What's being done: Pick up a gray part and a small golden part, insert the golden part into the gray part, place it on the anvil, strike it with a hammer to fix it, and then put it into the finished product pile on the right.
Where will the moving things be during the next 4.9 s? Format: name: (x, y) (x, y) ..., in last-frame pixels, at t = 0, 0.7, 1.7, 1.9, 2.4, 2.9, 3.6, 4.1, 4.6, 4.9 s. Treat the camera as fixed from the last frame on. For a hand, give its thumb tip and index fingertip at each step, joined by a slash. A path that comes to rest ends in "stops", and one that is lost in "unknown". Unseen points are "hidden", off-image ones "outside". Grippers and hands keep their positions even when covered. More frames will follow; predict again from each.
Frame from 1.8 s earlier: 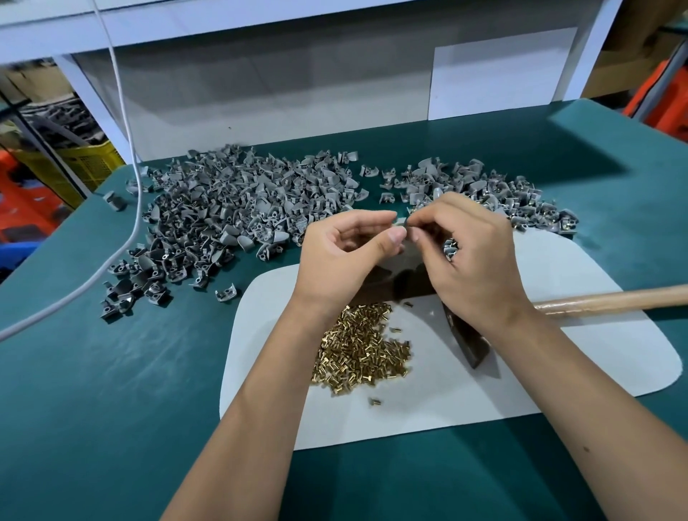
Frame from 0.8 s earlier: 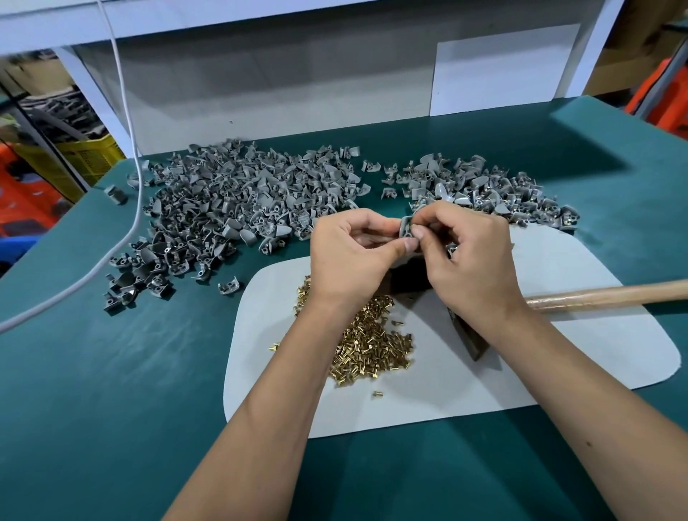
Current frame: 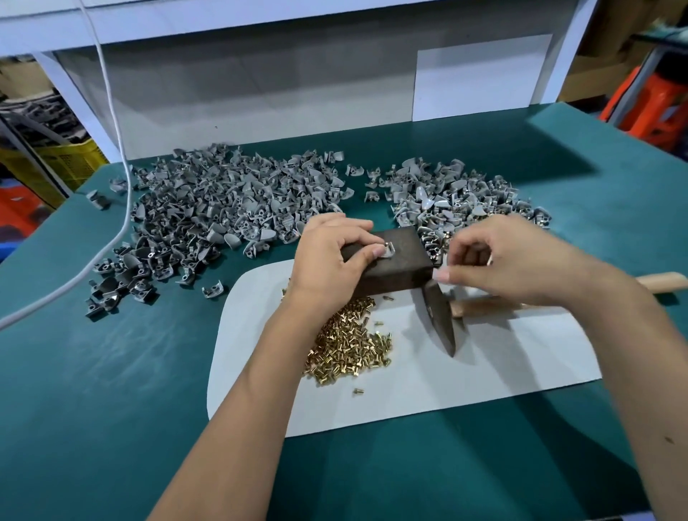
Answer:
wooden-handled hammer: (505, 306) (408, 202) (402, 210) (403, 191) (406, 207) (399, 211) (443, 309) (510, 288) stops
small golden pin: (387, 234) (384, 249) (382, 249) (383, 248) (382, 248) hidden hidden hidden hidden hidden
left hand: (379, 247)/(383, 239) (372, 255)/(374, 252) (373, 258)/(376, 252) (373, 258)/(375, 251) (372, 259)/(374, 252) (371, 256)/(373, 251) (372, 255)/(376, 253) (368, 242)/(374, 240) (214, 267)/(187, 281) (224, 277)/(223, 270)
right hand: (435, 279)/(457, 278) (419, 208)/(434, 236) (410, 215)/(425, 237) (412, 196)/(421, 218) (421, 201)/(440, 227) (409, 210)/(421, 227) (452, 311)/(460, 300) (383, 247)/(387, 236) (364, 272)/(360, 262) (312, 366)/(313, 346)

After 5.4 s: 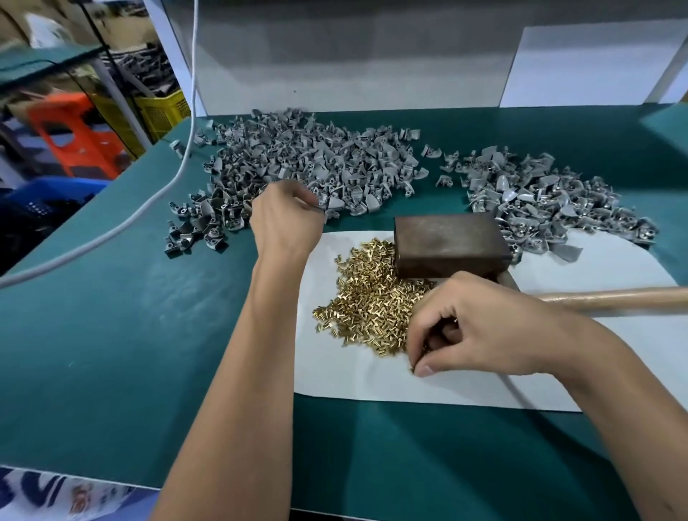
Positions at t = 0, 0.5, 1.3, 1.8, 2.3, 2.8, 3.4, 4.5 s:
small gray part: (319, 209) (364, 194) (459, 221) (467, 218) (469, 219) (470, 231) (466, 208) (473, 207)
small golden pin: (413, 371) hidden hidden hidden (474, 218) (474, 215) (474, 210) hidden
left hand: (307, 219)/(319, 209) (370, 209)/(358, 189) (465, 248)/(457, 213) (474, 246)/(467, 214) (472, 245)/(472, 210) (469, 248)/(476, 220) (468, 232)/(464, 200) (467, 231)/(471, 197)
right hand: (413, 371)/(412, 367) (403, 358)/(405, 360) (474, 218)/(470, 225) (477, 215)/(471, 229) (483, 218)/(471, 228) (480, 227)/(471, 231) (486, 206)/(482, 203) (489, 207)/(482, 205)

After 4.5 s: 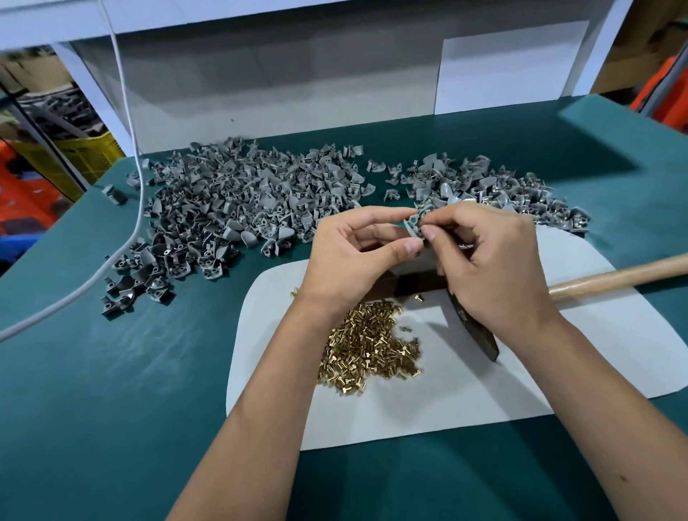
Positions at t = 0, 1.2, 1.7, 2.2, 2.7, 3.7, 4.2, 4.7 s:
wooden-handled hammer: (572, 289) (572, 289) (497, 308) (444, 186) (415, 201) (438, 164) (423, 210) (473, 325)
small gray part: (415, 224) (413, 233) (401, 250) stops
small golden pin: hidden (418, 234) (399, 247) (400, 250) (399, 249) (399, 249) hidden hidden
left hand: (414, 249)/(412, 214) (414, 253)/(414, 224) (393, 252)/(396, 242) (396, 257)/(398, 248) (393, 258)/(392, 250) (392, 257)/(395, 247) (393, 260)/(395, 251) (391, 249)/(400, 247)
right hand: (430, 223)/(423, 222) (430, 234)/(422, 236) (502, 337)/(493, 306) (443, 202)/(449, 224) (421, 203)/(435, 222) (427, 187)/(440, 206) (420, 217)/(440, 232) (488, 336)/(490, 321)

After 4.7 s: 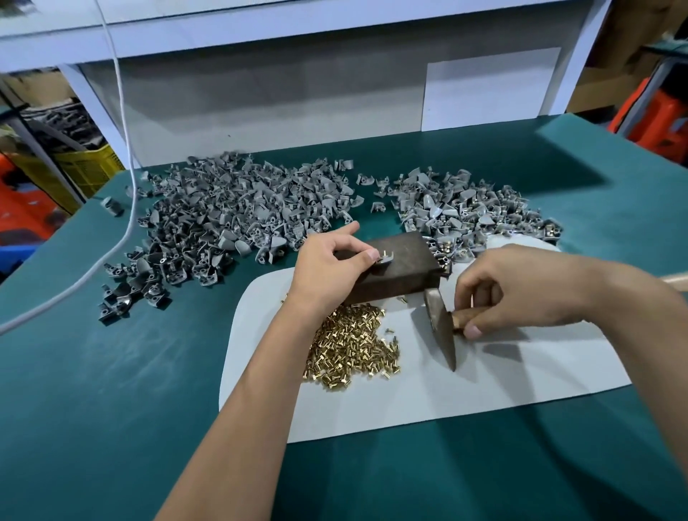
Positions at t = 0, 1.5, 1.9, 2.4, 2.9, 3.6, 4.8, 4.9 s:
wooden-handled hammer: (446, 323) (537, 304) stops
small gray part: hidden (282, 250) (282, 257) (334, 229) (392, 252) (398, 252) (392, 248) (400, 247)
left hand: (376, 256)/(383, 254) (288, 247)/(285, 237) (271, 267)/(288, 252) (352, 239)/(339, 219) (403, 273)/(393, 244) (404, 274)/(392, 245) (402, 266)/(381, 235) (396, 251)/(388, 241)
right hand: (464, 336)/(466, 322) (407, 298)/(398, 301) (361, 285)/(366, 289) (389, 260)/(379, 250) (406, 253)/(410, 235) (408, 252)/(417, 237) (409, 245)/(404, 240) (409, 244)/(404, 241)

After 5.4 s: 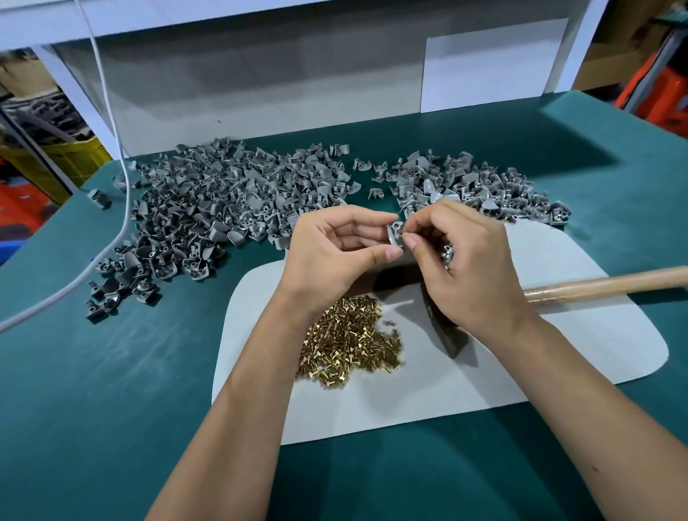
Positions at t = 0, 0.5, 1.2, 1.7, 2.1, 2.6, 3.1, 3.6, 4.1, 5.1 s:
wooden-handled hammer: (554, 292) (554, 292) (554, 292) (419, 253) (399, 166) (380, 199) (374, 216) (378, 190) (435, 326) (523, 307)
small gray part: (394, 233) (396, 239) (380, 248) (378, 248) (378, 247) (379, 248) (378, 251) (378, 246) (374, 244) hidden
small golden pin: (401, 235) (400, 239) (385, 244) (375, 246) (375, 246) (375, 247) (375, 246) (375, 245) hidden hidden
left hand: (398, 258)/(392, 220) (401, 266)/(392, 235) (374, 248)/(368, 244) (368, 255)/(367, 250) (367, 254)/(367, 250) (372, 256)/(371, 248) (372, 256)/(371, 247) (372, 254)/(370, 247) (362, 248)/(367, 245) (295, 247)/(312, 231)
right hand: (413, 233)/(411, 234) (412, 241)/(408, 241) (442, 274)/(453, 275) (444, 256)/(449, 267) (403, 181)/(405, 192) (397, 195)/(401, 201) (385, 216)/(391, 218) (392, 193)/(398, 197) (455, 325)/(449, 312) (435, 216)/(443, 182)

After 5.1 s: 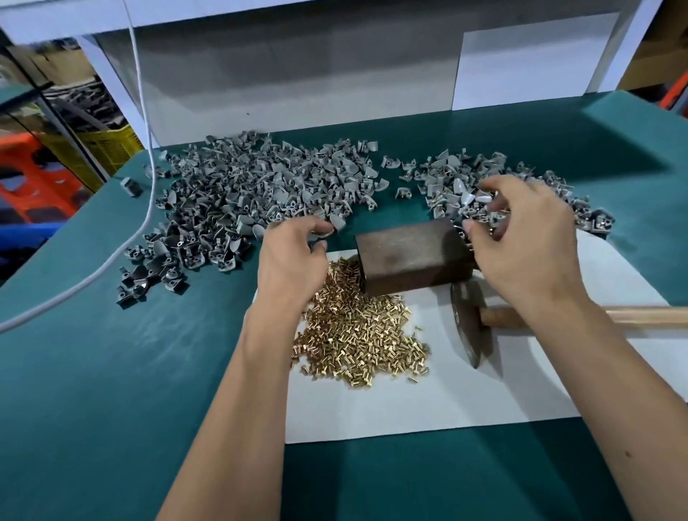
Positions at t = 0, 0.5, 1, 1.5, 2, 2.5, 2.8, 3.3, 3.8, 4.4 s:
small gray part: hidden (312, 246) (311, 243) (373, 218) (395, 218) (399, 224) (385, 208) (371, 202) (402, 227) (400, 234)
left hand: (321, 244)/(339, 228) (305, 252)/(312, 234) (314, 244)/(311, 240) (374, 233)/(360, 228) (390, 228)/(384, 221) (394, 240)/(392, 224) (383, 225)/(377, 204) (376, 219)/(367, 199) (411, 253)/(394, 221) (407, 262)/(390, 231)
right hand: (469, 218)/(480, 183) (325, 356)/(330, 322) (333, 330)/(342, 325) (381, 252)/(376, 240) (403, 231)/(401, 210) (417, 221)/(411, 213) (451, 216)/(445, 213) (454, 215)/(450, 211) (419, 226)/(413, 224) (414, 233)/(410, 237)

